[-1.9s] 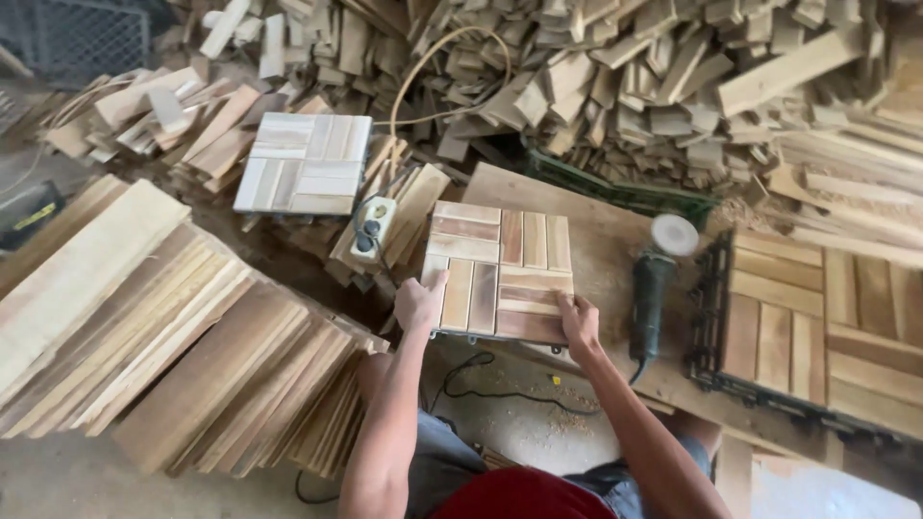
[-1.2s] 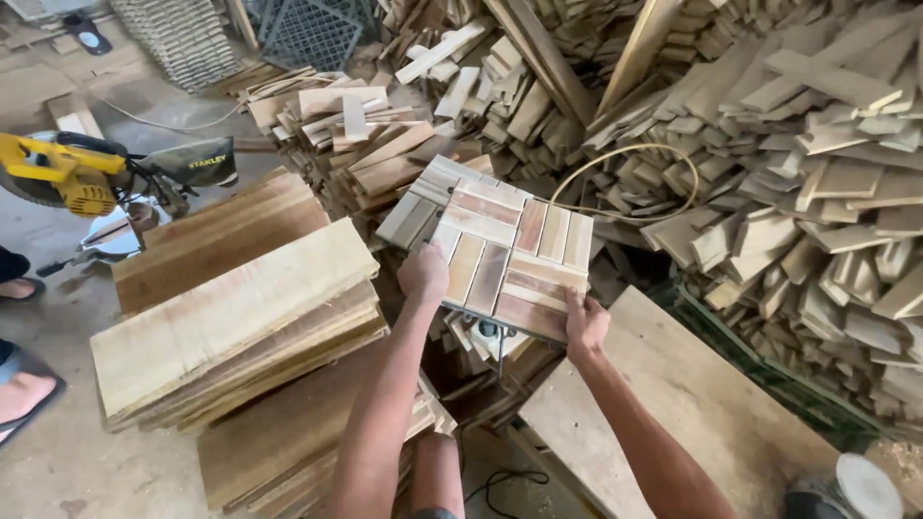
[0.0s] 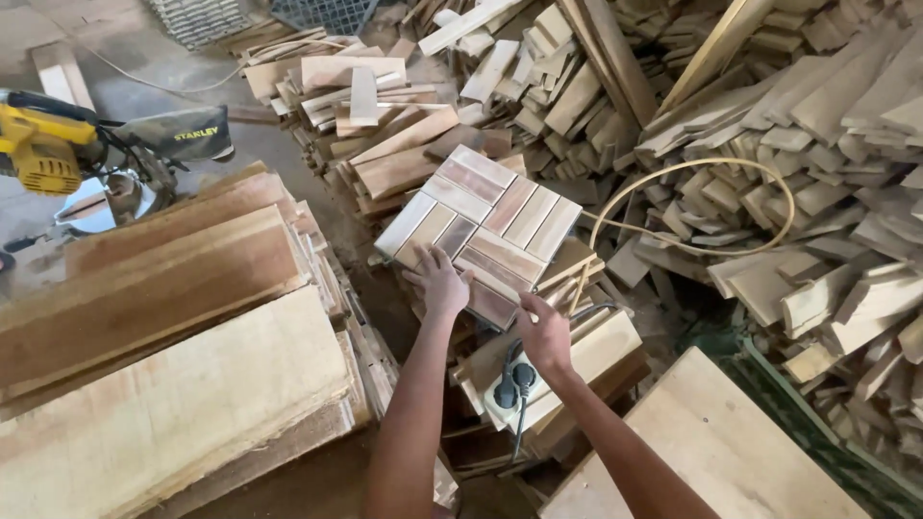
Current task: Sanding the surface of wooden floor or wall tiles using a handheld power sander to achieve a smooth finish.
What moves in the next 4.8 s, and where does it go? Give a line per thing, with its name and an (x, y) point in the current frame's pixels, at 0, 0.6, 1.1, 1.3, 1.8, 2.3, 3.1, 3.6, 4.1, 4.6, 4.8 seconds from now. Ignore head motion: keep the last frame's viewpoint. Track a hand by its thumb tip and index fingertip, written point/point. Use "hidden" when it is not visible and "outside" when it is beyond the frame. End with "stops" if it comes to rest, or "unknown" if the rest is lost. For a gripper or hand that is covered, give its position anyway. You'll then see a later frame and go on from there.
warm brown slatted wooden deck tile: outside outside outside outside outside outside (698, 514) (706, 511) outside stops
left hand: (474, 271)/(438, 248) (505, 302)/(490, 295) outside outside outside outside (630, 474)/(592, 433) (647, 492)/(618, 440) outside/(648, 485) (634, 501)/(631, 480) (641, 507)/(637, 491)
right hand: (519, 312)/(519, 294) (601, 366)/(602, 351) outside outside outside outside outside outside outside outside outside

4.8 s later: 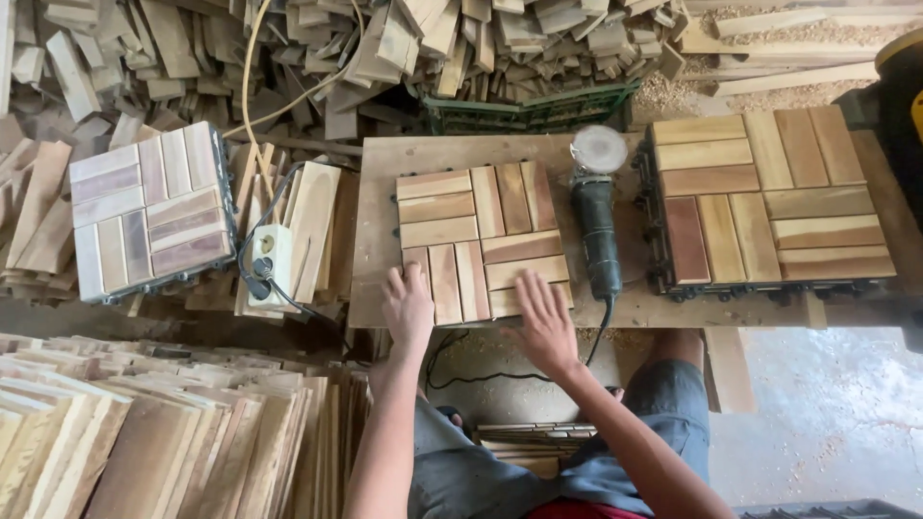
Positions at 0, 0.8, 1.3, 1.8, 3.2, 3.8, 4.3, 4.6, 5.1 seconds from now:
corded handheld disc sander: (597, 215) (597, 215) (597, 215) (601, 221) (586, 223) (530, 271) (532, 284) (534, 305) (566, 295)
left hand: (421, 275)/(414, 270) (418, 277)/(411, 269) (417, 278)/(412, 270) (418, 278)/(413, 269) (417, 280)/(411, 273) (487, 294)/(466, 273) (558, 308)/(520, 267) (568, 329)/(548, 305) (597, 317)/(574, 297)
right hand: (499, 333)/(516, 279) (492, 320)/(498, 318) (574, 272)/(606, 232) (581, 278)/(602, 251) (564, 230)/(608, 194) (511, 268)/(543, 224) (507, 269)/(527, 263) (529, 252)/(530, 260) (539, 249)/(579, 217)

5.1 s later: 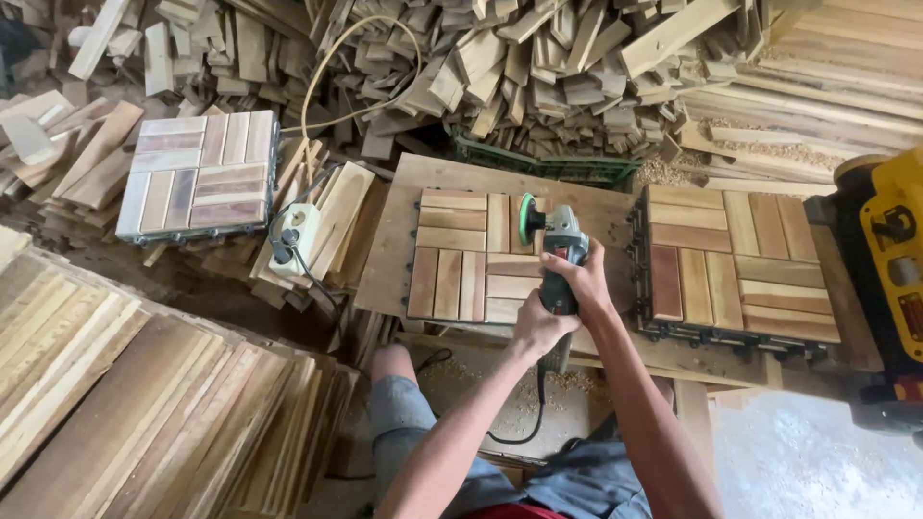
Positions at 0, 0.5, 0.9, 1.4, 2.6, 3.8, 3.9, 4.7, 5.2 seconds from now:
corded handheld disc sander: (560, 278) (566, 294) (566, 304) (560, 320) (557, 331) (582, 324) (584, 322) (567, 326) (547, 319)
left hand: (581, 323)/(563, 306) (590, 337)/(576, 324) (593, 349)/(578, 334) (534, 312)/(507, 299) (445, 253)/(428, 230) stops
right hand: (541, 254)/(577, 238) (543, 269)/(578, 233) (555, 261)/(578, 243) (531, 302)/(560, 255) (532, 314)/(548, 276) (562, 303)/(578, 267) (563, 302)/(581, 266) (543, 308)/(557, 270) (517, 303)/(531, 265)

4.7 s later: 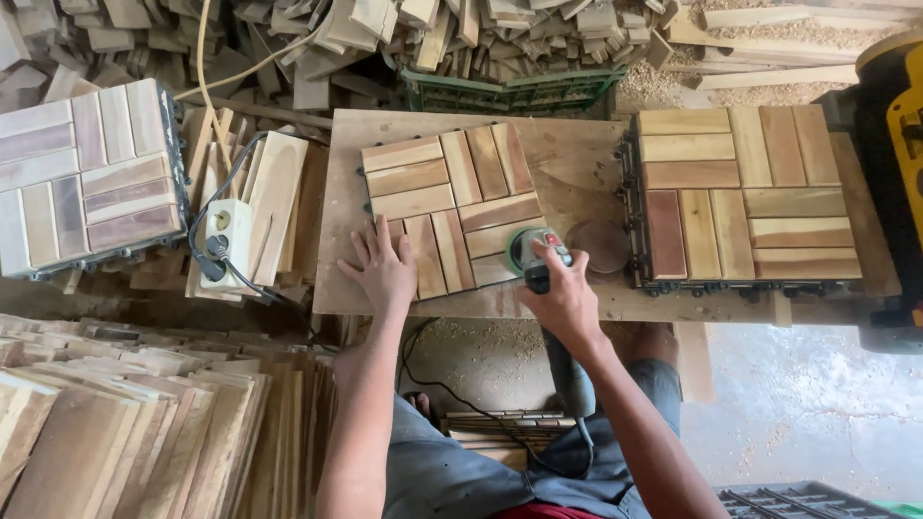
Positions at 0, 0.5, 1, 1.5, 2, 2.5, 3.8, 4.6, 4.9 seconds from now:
corded handheld disc sander: (554, 314) (530, 308) (531, 309) (559, 312) (558, 309) (556, 309) (524, 316) (515, 323) (557, 328)
right hand: (524, 295)/(535, 247) (494, 292)/(504, 245) (500, 292)/(509, 248) (525, 290)/(540, 246) (528, 284)/(543, 241) (527, 285)/(542, 244) (493, 296)/(499, 252) (484, 307)/(483, 263) (529, 308)/(533, 266)

